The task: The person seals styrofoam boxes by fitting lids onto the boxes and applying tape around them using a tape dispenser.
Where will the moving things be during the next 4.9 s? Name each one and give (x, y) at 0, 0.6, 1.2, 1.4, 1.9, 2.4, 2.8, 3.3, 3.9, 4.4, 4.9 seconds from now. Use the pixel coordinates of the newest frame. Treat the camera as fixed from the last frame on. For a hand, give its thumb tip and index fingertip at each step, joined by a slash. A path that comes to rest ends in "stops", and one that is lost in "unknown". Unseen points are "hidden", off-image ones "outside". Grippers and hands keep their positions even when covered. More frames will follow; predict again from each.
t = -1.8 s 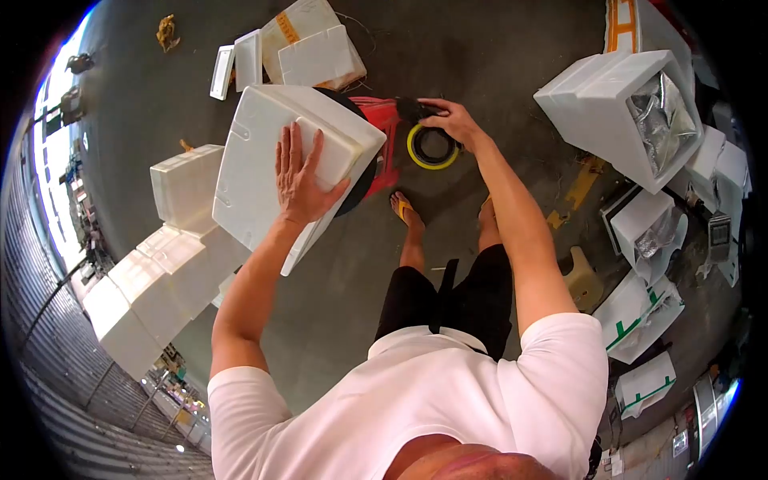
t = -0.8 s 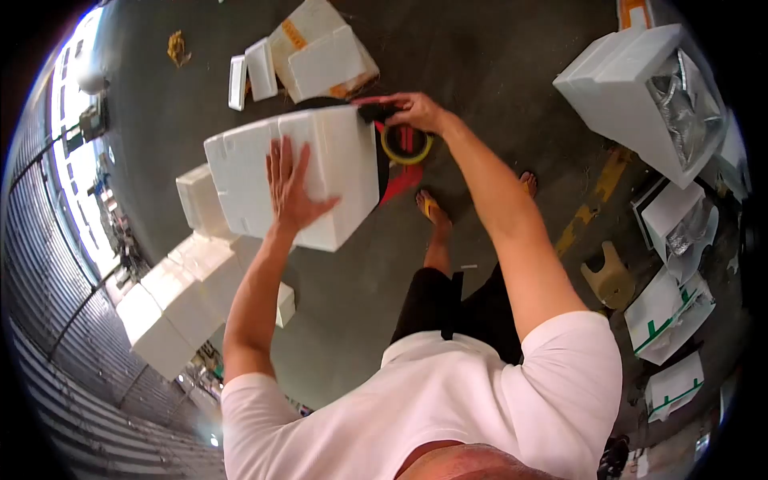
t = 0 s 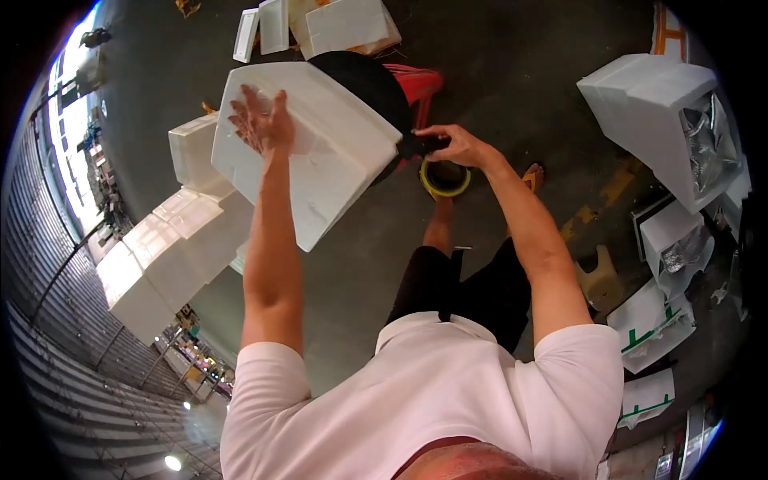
closed white styrofoam box: (305, 151) (330, 134) (312, 143) (306, 145) (309, 142) (316, 179) (290, 133) (240, 184) (264, 189) (277, 160) (281, 168)
tape dispenser with yellow roll: (440, 168) (460, 204) (420, 126) (432, 164) (408, 66) (462, 127) (276, 207) (371, 271) (438, 147) (430, 180) (424, 182)
left hand: (283, 93)/(243, 87) (342, 77)/(283, 58) unknown
right hand: (426, 154)/(412, 130) (452, 191)/(444, 166) (433, 119)/(463, 112) (448, 150)/(465, 136) (429, 48)/(406, 55) (484, 117)/(452, 87) (267, 202)/(274, 179) (393, 273)/(380, 255) (439, 127)/(440, 103) (414, 168)/(402, 142) (407, 166)/(398, 140)

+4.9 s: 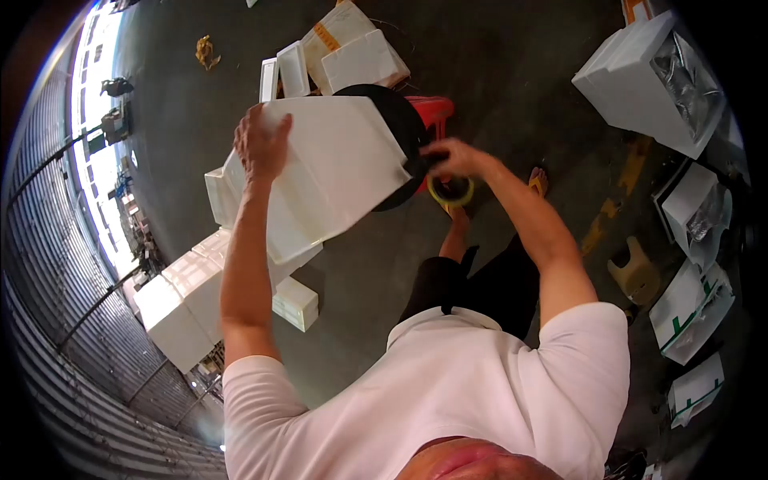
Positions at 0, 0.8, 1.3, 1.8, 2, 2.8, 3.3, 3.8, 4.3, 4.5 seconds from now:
closed white styrofoam box: (318, 172) (326, 164) (319, 159) (326, 166) (324, 161) (335, 163) (336, 158) (331, 162) (327, 161) (323, 159)
tape dispenser with yellow roll: (445, 181) (415, 134) (491, 198) (485, 153) (459, 142) (450, 162) (445, 162) (432, 148) (434, 161) (444, 200)
left hand: (287, 119)/(263, 105) (306, 118)/(284, 89) (271, 102)/(250, 95) (336, 178)/(345, 137) (336, 197)/(353, 159) (425, 120)/(438, 107) (361, 113)/(358, 97) (308, 113)/(299, 91) (313, 128)/(305, 109) (285, 102)/(272, 98)
right hand: (427, 168)/(416, 147) (408, 126)/(403, 104) (493, 185)/(496, 171) (488, 135)/(486, 120) (448, 128)/(439, 109) (440, 152)/(431, 129) (435, 152)/(430, 128) (421, 137)/(414, 115) (422, 147)/(414, 126) (431, 193)/(422, 170)

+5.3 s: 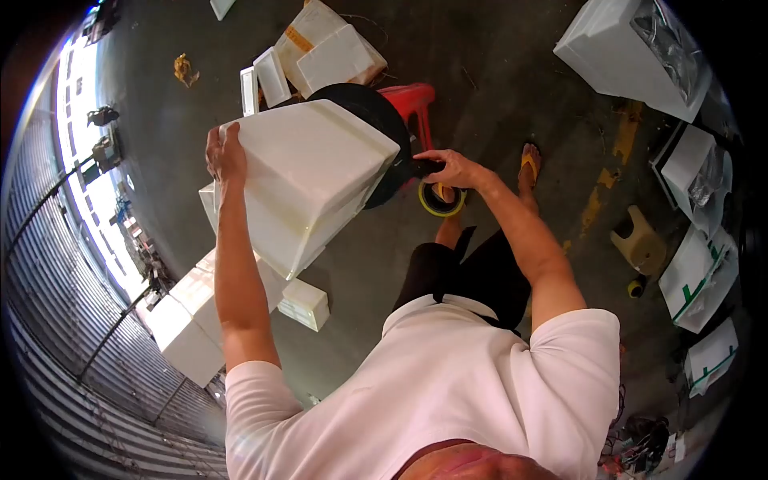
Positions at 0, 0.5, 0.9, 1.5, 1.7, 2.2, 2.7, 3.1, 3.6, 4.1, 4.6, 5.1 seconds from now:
closed white styrofoam box: (300, 180) (301, 184) (283, 191) (256, 213) (251, 231) (270, 208) (268, 213) (266, 202) (275, 208) (274, 209) (276, 187) (286, 183)
tape dispenser with yellow roll: (439, 191) (423, 125) (509, 201) (554, 251) (427, 199) (454, 240) (397, 154) (395, 171) (382, 174) (355, 138) (350, 146) (374, 283)
left hand: (234, 125)/(228, 126) (219, 136)/(215, 144) (214, 141)/(201, 151) (261, 251)/(264, 231) (249, 260)/(245, 237) (233, 157)/(208, 152) (300, 205)/(288, 163) (288, 171)/(266, 138) (279, 149)/(258, 131) (323, 259)/(318, 214) (270, 130)/(257, 110) (218, 121)/(210, 126)
right hand: (425, 183)/(413, 159) (431, 121)/(447, 111) (522, 188)/(535, 180) (576, 254)/(562, 230) (440, 196)/(429, 174) (480, 227)/(462, 212) (386, 134)/(379, 106) (369, 163)/(353, 142) (366, 165)/(348, 140) (337, 126)/(330, 107) (339, 138)/(331, 117) (360, 275)/(343, 247)

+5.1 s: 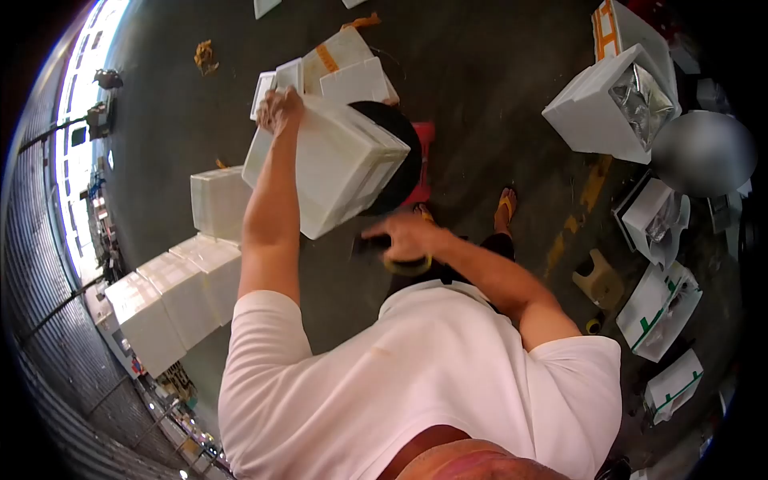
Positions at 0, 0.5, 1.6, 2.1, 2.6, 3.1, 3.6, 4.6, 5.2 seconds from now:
closed white styrofoam box: (326, 162) (311, 166) (341, 170) (378, 150) (356, 140) (335, 168) (356, 156) (361, 163) (365, 157)
tape dispenser with yellow roll: (400, 253) (377, 192) (461, 174) (463, 170) (443, 157) (437, 183) (444, 185) (462, 158) (467, 153)
left hand: (291, 88)/(275, 92) (265, 98)/(249, 101) (370, 222)/(330, 203) (415, 187)/(425, 157) (357, 76)/(332, 66) (299, 102)/(275, 102) (357, 109)/(336, 88) (317, 95)/(291, 101) (415, 172)/(411, 126)
right hand: (390, 243)/(376, 219) (389, 173)/(409, 152) (470, 158)/(460, 155) (453, 156)/(445, 141) (436, 149)/(428, 130) (429, 177)/(420, 158) (437, 175)/(429, 156) (469, 153)/(480, 147) (453, 145)/(438, 130)

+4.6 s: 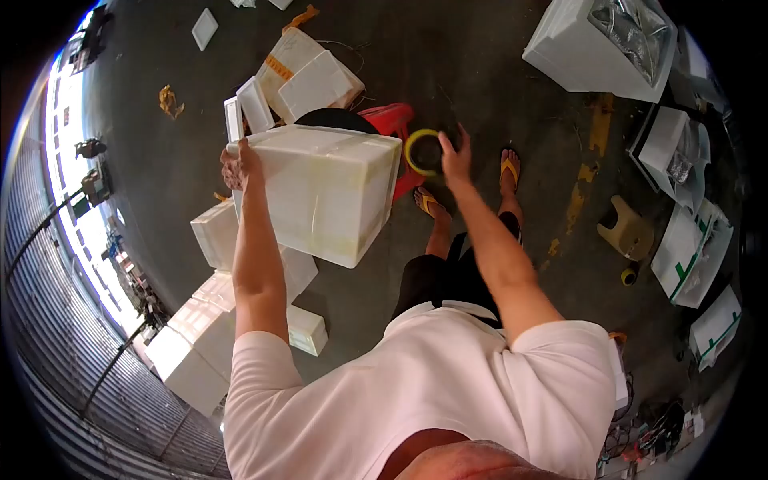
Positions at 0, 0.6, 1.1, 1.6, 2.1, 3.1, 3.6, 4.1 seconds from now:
closed white styrofoam box: (318, 190) (311, 190) (296, 176) (305, 194) (306, 194) (323, 182) (317, 164) (312, 160)
tape dispenser with yellow roll: (428, 149) (419, 153) (357, 130) (381, 206) (419, 206) (418, 165) (357, 149) (342, 234)
left hand: (244, 139)/(225, 152) (362, 198)/(336, 152) (309, 165)/(278, 131) (254, 159)/(228, 173) (331, 183)/(285, 155) (233, 147)/(225, 145) (238, 158)/(232, 161) (244, 233)/(252, 226)
right hand: (434, 142)/(448, 128) (398, 151)/(378, 135) (339, 120)/(330, 101) (369, 197)/(355, 171) (393, 192)/(374, 172) (423, 151)/(433, 130) (375, 146)/(404, 131) (341, 218)/(335, 212)

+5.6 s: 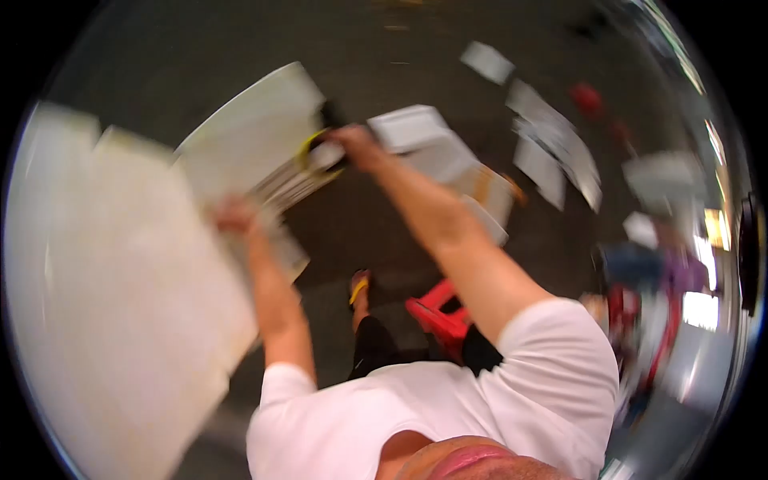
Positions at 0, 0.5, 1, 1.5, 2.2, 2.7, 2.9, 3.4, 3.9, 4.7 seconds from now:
tape dispenser with yellow roll: (324, 146) (504, 427) (396, 464) (419, 476) (481, 458) (559, 432) (587, 398) (597, 378) (603, 393) (583, 403)
open styrofoam box with foil liner: (579, 360) (579, 360) (579, 360) (579, 360) (579, 360) (579, 360) (579, 360) (581, 368) (593, 375) (582, 362)
white styrofoam lid: hidden (629, 274) (629, 274) (629, 274) (629, 274) (629, 274) (629, 274) (629, 274) (629, 274) (625, 331)
left hand: (233, 191)/(211, 201) (370, 326)/(374, 323) (509, 316)/(505, 312) (494, 362)/(488, 356) (507, 373)/(503, 372) (574, 389)/(570, 382) (580, 379)/(575, 374) (580, 376)/(575, 372) (587, 385)/(582, 380) (609, 346)/(603, 340)
right hand: (328, 151)/(321, 148) (515, 422)/(514, 438) (399, 463)/(400, 463) outside/(417, 478) (488, 462)/(480, 459) (564, 436)/(562, 430) (591, 404)/(588, 399) (604, 379)/(600, 376) (609, 389)/(606, 386) (589, 403)/(586, 400)

